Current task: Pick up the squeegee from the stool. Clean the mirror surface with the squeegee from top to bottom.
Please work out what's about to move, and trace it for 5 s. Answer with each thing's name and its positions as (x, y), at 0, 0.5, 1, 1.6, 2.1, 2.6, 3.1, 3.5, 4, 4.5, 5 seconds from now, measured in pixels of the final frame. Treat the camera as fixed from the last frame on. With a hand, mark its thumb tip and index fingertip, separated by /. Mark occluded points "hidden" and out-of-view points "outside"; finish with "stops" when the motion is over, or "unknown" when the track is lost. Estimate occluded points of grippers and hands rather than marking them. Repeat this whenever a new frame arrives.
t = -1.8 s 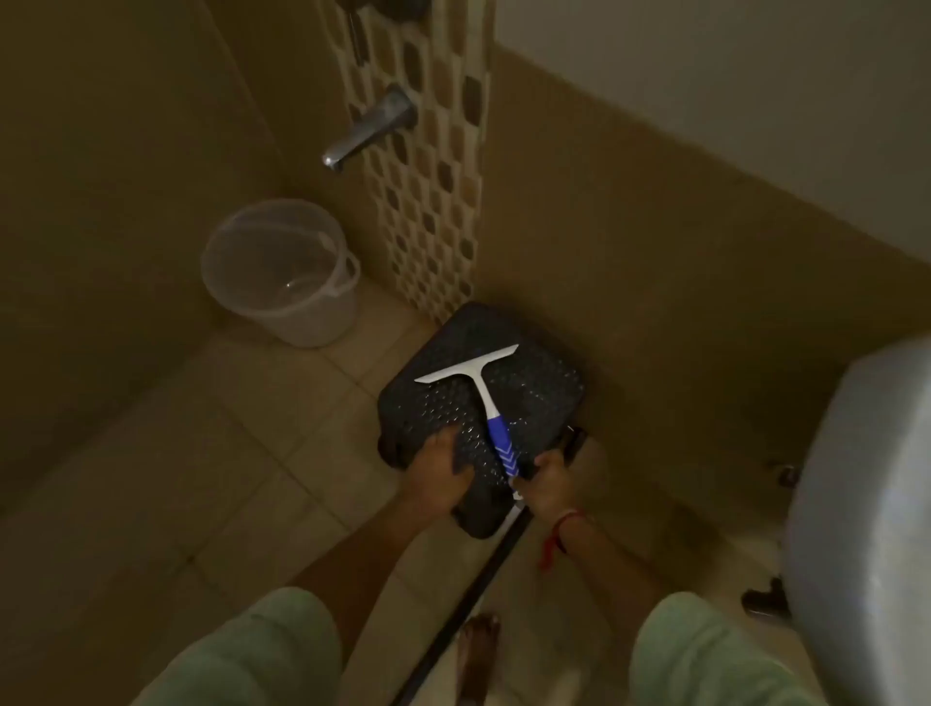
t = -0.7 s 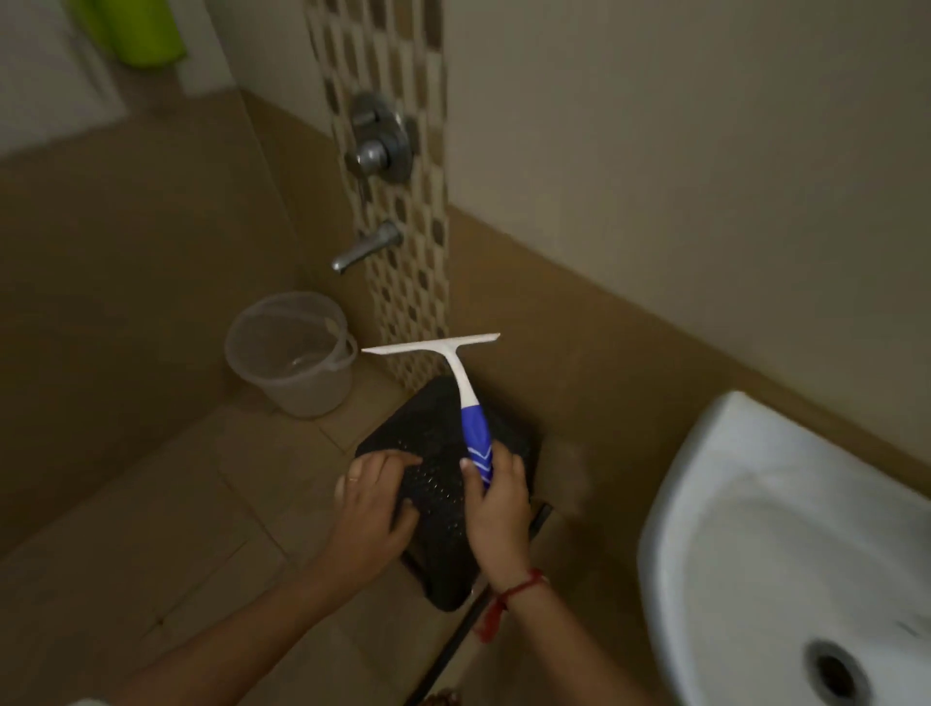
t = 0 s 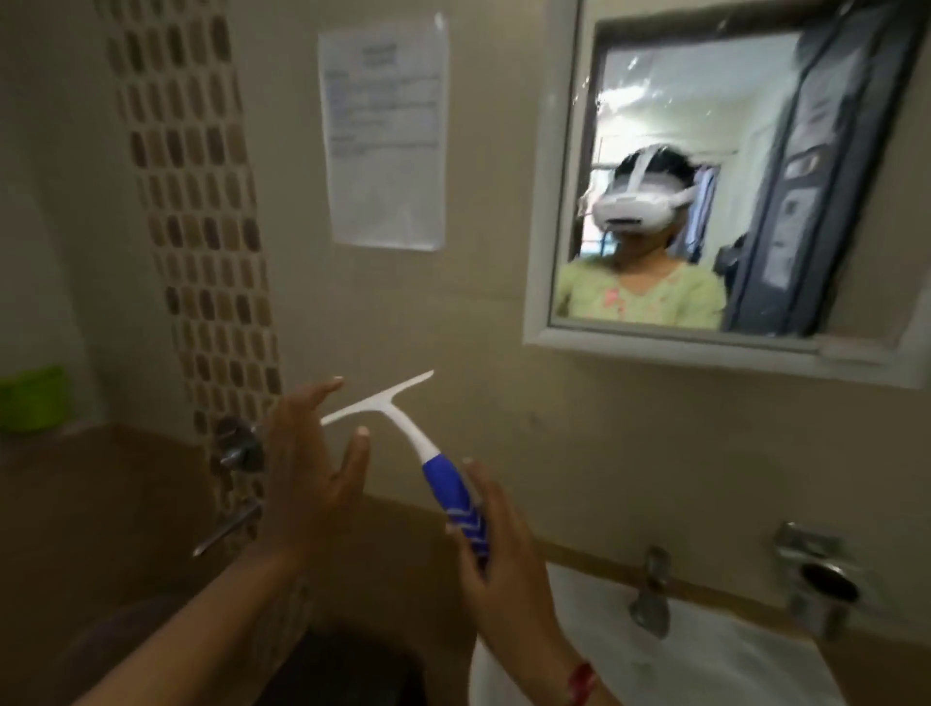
white squeegee with blue handle: (425, 448) (608, 195) outside outside outside outside outside outside (693, 49) (685, 103) (678, 124)
left hand: (355, 424)/(333, 379) (408, 226)/(394, 195) (561, 177)/(542, 58) (557, 197)/(546, 50) (554, 202)/(546, 54) (551, 208)/(544, 64) (551, 220)/(545, 72) (554, 224)/(544, 73) (553, 242)/(544, 85) (553, 240)/(546, 88) (549, 243)/(543, 96)
right hand: (446, 526)/(458, 461) (588, 302)/(633, 213) outside outside (678, 22)/outside (678, 6)/outside (669, 0)/outside (659, 82)/outside (640, 149)/(699, 71) (628, 204)/(688, 130) (625, 220)/(679, 149)

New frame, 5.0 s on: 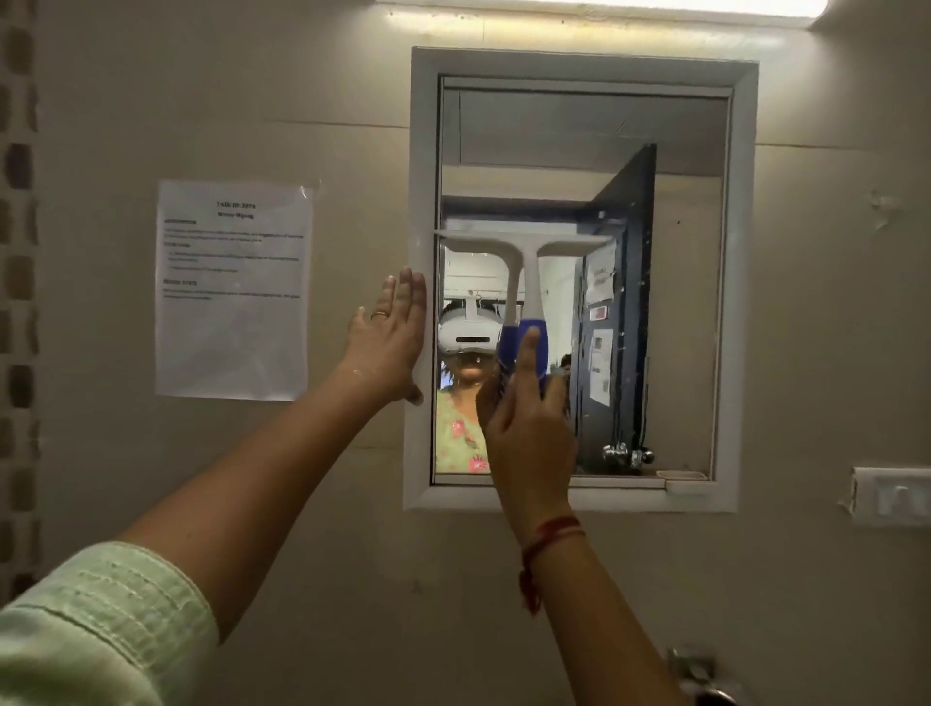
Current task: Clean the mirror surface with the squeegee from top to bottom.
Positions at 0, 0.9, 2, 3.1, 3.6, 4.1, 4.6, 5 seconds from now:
white squeegee with blue handle: (532, 306) (531, 276) (531, 276) (526, 401) (527, 440) (528, 415) (526, 414) (529, 425)
left hand: (426, 399)/(412, 270) (428, 402)/(414, 272) (428, 401)/(413, 272) (426, 412)/(415, 274) (425, 418)/(414, 286) (425, 421)/(414, 289) (424, 426)/(412, 299) (425, 443)/(412, 315)
right hand: (499, 385)/(540, 330) (506, 352)/(544, 295) (503, 351)/(544, 297) (491, 479)/(526, 424) (490, 522)/(524, 465) (500, 496)/(532, 443) (502, 492)/(534, 436) (507, 503)/(540, 449)

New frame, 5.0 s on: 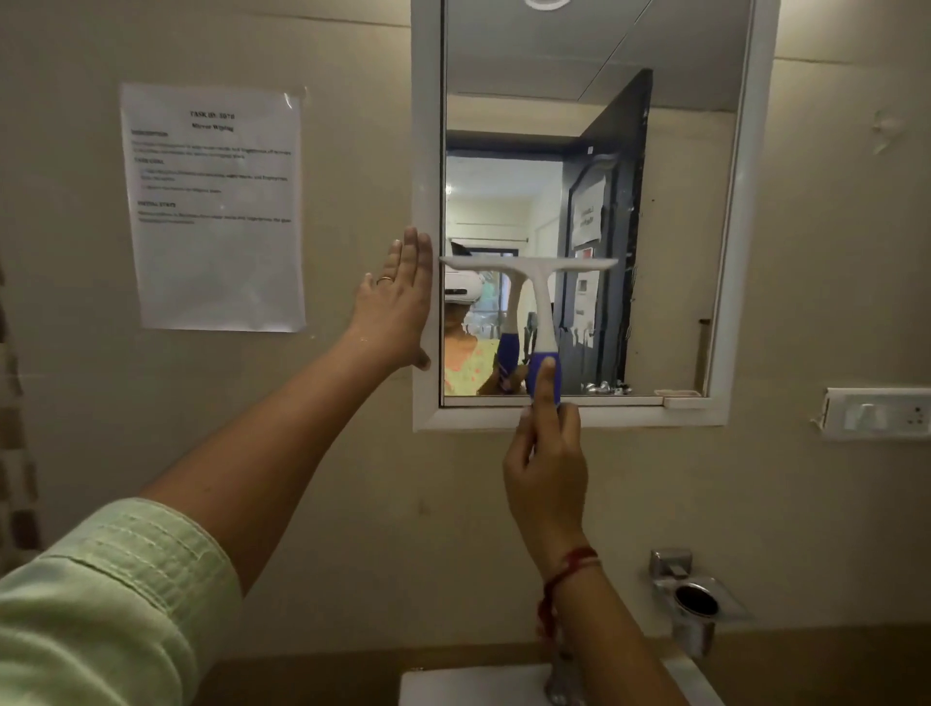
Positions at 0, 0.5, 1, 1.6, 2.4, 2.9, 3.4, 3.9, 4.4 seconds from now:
white squeegee with blue handle: (545, 338) (538, 358) (538, 421) (544, 406) (540, 433) (575, 457) (560, 210) (560, 42) (561, 56)
right hand: (524, 413)/(557, 360) (510, 432)/(545, 380) (508, 496)/(544, 445) (514, 487)/(551, 430) (507, 516)/(546, 458) (540, 538)/(579, 485) (529, 293)/(567, 235) (538, 124)/(574, 61) (537, 143)/(575, 72)

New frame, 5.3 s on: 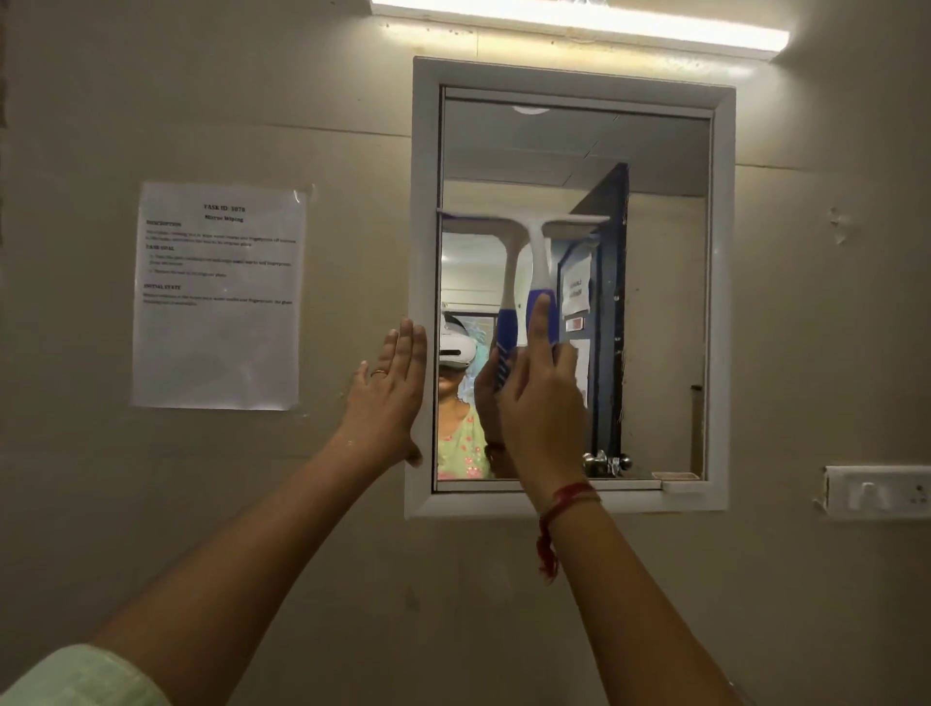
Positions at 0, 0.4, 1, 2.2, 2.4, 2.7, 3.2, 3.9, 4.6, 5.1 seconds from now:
white squeegee with blue handle: (541, 278) (540, 339) (539, 469) (573, 567) (633, 437) (640, 268) (623, 152) (622, 171) (622, 312) (622, 339)
left hand: (432, 457)/(414, 325) (431, 460)/(415, 325) (429, 461)/(416, 326) (429, 466)/(419, 327) (430, 461)/(421, 327) (432, 394)/(433, 262) (434, 395)/(424, 247) (434, 395)/(424, 250) (434, 395)/(424, 255) (435, 415)/(425, 273)
right hand: (516, 348)/(556, 296) (518, 414)/(556, 360) (503, 569)/(545, 499) (543, 660)/(581, 593) (599, 515)/(641, 459) (616, 336)/(650, 284) (607, 216)/(635, 170) (605, 237)/(636, 184) (600, 377)/(633, 328) (599, 404)/(633, 356)

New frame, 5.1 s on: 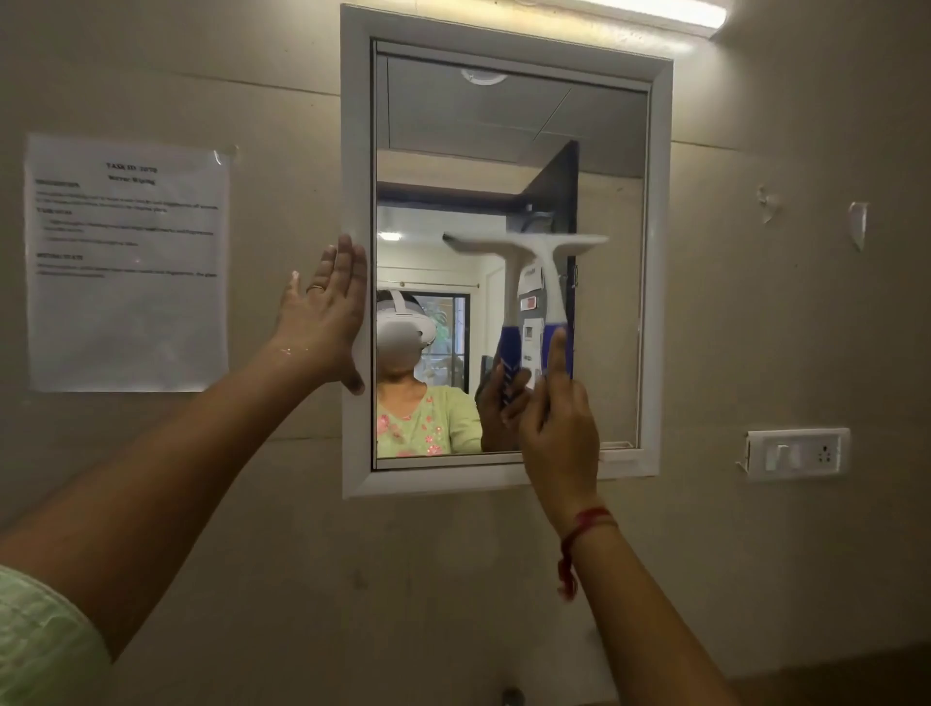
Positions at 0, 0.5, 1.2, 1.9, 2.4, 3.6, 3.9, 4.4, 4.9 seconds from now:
white squeegee with blue handle: (556, 311) (557, 323) (564, 382) (570, 363) (577, 414) (574, 491) (573, 521) (579, 447) (642, 163)
left hand: (372, 393)/(357, 243) (373, 401)/(358, 253) (369, 417)/(358, 262) (370, 423)/(359, 273) (370, 428)/(359, 273) (371, 431)/(360, 279) (370, 430)/(359, 279) stops
right hand: (534, 377)/(566, 329) (538, 392)/(571, 343) (539, 454)/(571, 403) (551, 434)/(582, 387) (556, 487)/(591, 437) (553, 572)/(585, 518) (552, 612)/(585, 552) (569, 529)/(595, 470) (630, 234)/(665, 181)

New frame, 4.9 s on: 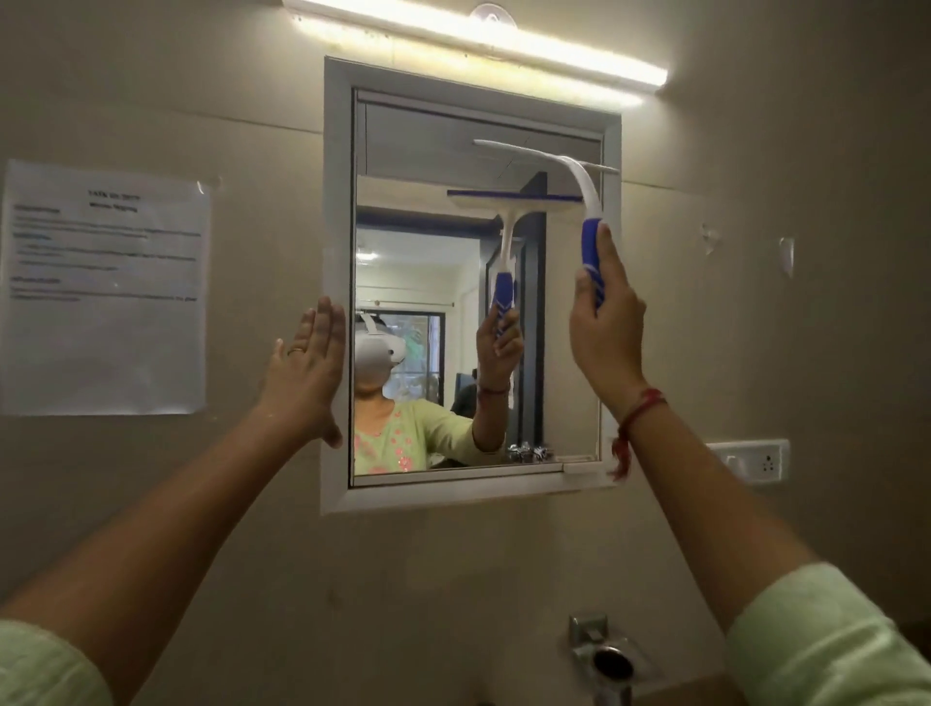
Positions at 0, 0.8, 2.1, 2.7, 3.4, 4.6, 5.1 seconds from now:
white squeegee with blue handle: (592, 208) (572, 208) (574, 322) (569, 370) (570, 330) (568, 397) (570, 475)
right hand: (584, 268)/(612, 223) (565, 263)/(589, 220) (562, 382)/(587, 339) (553, 432)/(580, 387) (559, 387)/(584, 347) (552, 457)/(581, 415) (554, 539)/(582, 495)

